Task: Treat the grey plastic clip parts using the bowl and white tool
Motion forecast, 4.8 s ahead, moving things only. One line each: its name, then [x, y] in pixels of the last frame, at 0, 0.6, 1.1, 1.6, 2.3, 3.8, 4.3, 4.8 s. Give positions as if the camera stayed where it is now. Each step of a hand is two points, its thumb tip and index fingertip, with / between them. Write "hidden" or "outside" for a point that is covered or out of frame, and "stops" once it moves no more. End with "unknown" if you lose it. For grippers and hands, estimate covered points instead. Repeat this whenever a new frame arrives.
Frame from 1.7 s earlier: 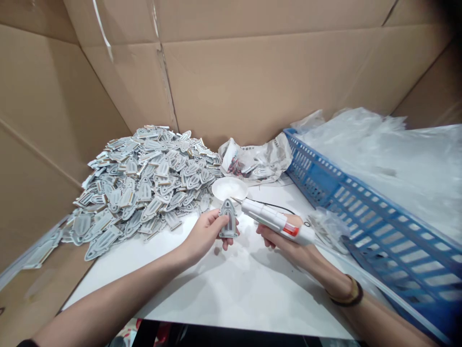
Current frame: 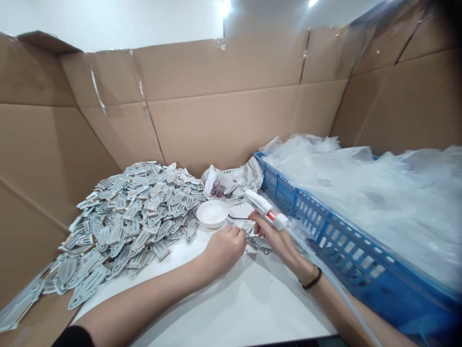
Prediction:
white hot glue gun: [265, 209] [266, 208] [264, 212] [265, 212] [265, 211] [261, 216] [261, 217] [249, 233]
grey pointed plastic clip: [249, 235] [258, 240] [222, 247] [220, 247] [220, 247] [217, 238] [215, 239] [221, 246]
grey pointed plastic clip: [258, 245] [261, 248] [226, 261] [223, 267] stops
left hand: [245, 242]/[245, 242] [250, 253]/[262, 250] [218, 270]/[222, 271] [214, 213]/[216, 212] [220, 218]/[220, 219] [223, 237]/[224, 232] [222, 235]/[221, 237] [228, 243]/[229, 241]
right hand: [250, 212]/[255, 224] [252, 212]/[259, 224] [249, 215]/[251, 225] [248, 216]/[252, 226] [250, 215]/[253, 224] [243, 220]/[248, 228] [243, 221]/[246, 227] [231, 240]/[231, 246]

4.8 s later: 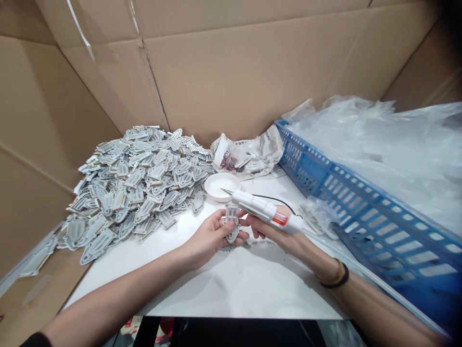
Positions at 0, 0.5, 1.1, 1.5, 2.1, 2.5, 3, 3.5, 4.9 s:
white hot glue gun: [266, 211] [269, 209] [262, 215] [262, 218] [262, 219] [260, 221] [258, 220] [262, 217] [272, 204]
grey pointed plastic clip: [232, 223] [225, 219] [213, 211] [209, 213] [209, 211] [213, 211] [216, 212] [218, 212] [219, 206]
left hand: [241, 220]/[240, 217] [235, 213]/[234, 214] [218, 199]/[217, 210] [212, 201]/[212, 212] [212, 199]/[212, 205] [218, 203]/[219, 210] [223, 208]/[225, 204] [224, 208]/[226, 207] [227, 210]/[223, 205]
right hand: [245, 217]/[242, 222] [246, 215]/[245, 220] [244, 218]/[256, 230] [246, 220]/[257, 233] [245, 221]/[256, 232] [245, 223]/[259, 237] [245, 222]/[259, 236] [249, 223]/[261, 232] [251, 213]/[255, 220]

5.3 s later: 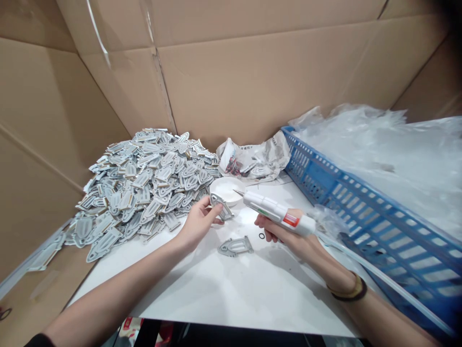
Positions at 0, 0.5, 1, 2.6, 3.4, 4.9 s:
white hot glue gun: [278, 212] [270, 221] hidden hidden [279, 209] [287, 196]
grey pointed plastic clip: [221, 207] [223, 208] [225, 210] [223, 218] hidden hidden
left hand: [227, 204]/[224, 203] [229, 205]/[227, 210] [231, 208]/[232, 215] [225, 218]/[221, 225] [139, 157]/[135, 160] [225, 183]/[229, 186]
right hand: [257, 220]/[260, 227] [252, 227]/[260, 239] unknown

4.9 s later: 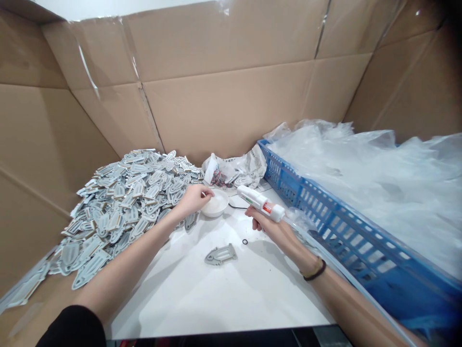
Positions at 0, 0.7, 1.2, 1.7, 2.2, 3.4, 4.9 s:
white hot glue gun: [261, 203] [261, 204] [260, 206] [261, 206] [260, 207] [242, 232] [249, 227]
grey pointed plastic clip: [221, 254] [221, 254] [223, 252] [218, 233] [206, 225] [207, 230] [209, 230]
left hand: [210, 196]/[214, 199] [229, 242]/[219, 242] [225, 252]/[219, 250] [224, 232]/[216, 234] [207, 217]/[213, 215] [210, 223]/[206, 229] [212, 222]/[210, 228]
right hand: [246, 210]/[249, 218] [246, 211]/[248, 219] [246, 213]/[249, 222] [244, 212]/[247, 220] [243, 214]/[245, 221] [232, 235]/[245, 246] [234, 232]/[246, 241]

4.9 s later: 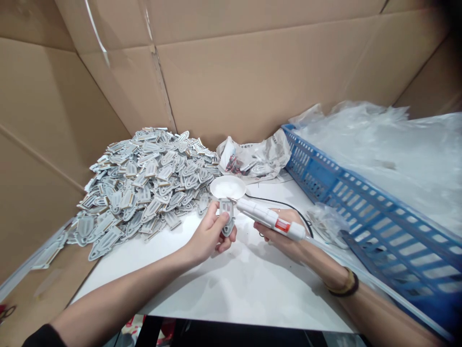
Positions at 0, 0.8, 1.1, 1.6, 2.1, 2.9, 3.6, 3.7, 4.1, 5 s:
white hot glue gun: [271, 219] [275, 217] [268, 222] [269, 221] [268, 220] [286, 211] [275, 211] [279, 207] [309, 187] [310, 187]
left hand: [232, 210]/[227, 215] [232, 207]/[227, 210] [229, 205]/[222, 209] [231, 208]/[223, 211] [231, 207]/[223, 211] [238, 222]/[237, 220] [155, 155]/[156, 153] [155, 142]/[159, 141] [222, 154]/[227, 155] [251, 142]/[255, 145]
right hand: [254, 222]/[266, 233] [255, 221]/[263, 232] [254, 227]/[264, 236] [255, 225]/[268, 238] [255, 226]/[269, 238] [259, 215]/[259, 222] [260, 215]/[265, 226] [263, 207]/[268, 220] [297, 181]/[296, 204] [293, 183]/[290, 200]

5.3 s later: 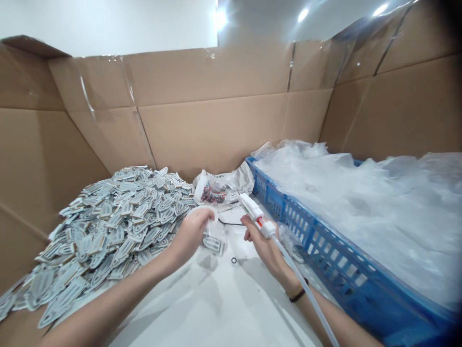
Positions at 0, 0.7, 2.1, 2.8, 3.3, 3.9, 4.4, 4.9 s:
white hot glue gun: [257, 216] [253, 222] [245, 226] [240, 226] [243, 236] [242, 223] stops
clear plastic bag: [212, 235] [220, 267] [204, 266] [199, 239] [282, 214] [282, 209] [283, 205] [283, 205]
grey pointed plastic clip: [212, 244] [216, 272] [197, 265] [188, 268] [185, 271] [185, 271] [183, 279] [204, 270]
left hand: [204, 219]/[213, 223] [208, 275]/[214, 266] [195, 243]/[196, 250] [181, 216]/[184, 222] [288, 193]/[283, 192] [260, 185]/[266, 184] [184, 282]/[193, 276] [202, 280]/[213, 258]
right hand: [242, 216]/[245, 229] [234, 225]/[237, 231] [231, 230]/[238, 242] [231, 229]/[239, 243] [231, 229]/[233, 238] [235, 225]/[242, 236] stops

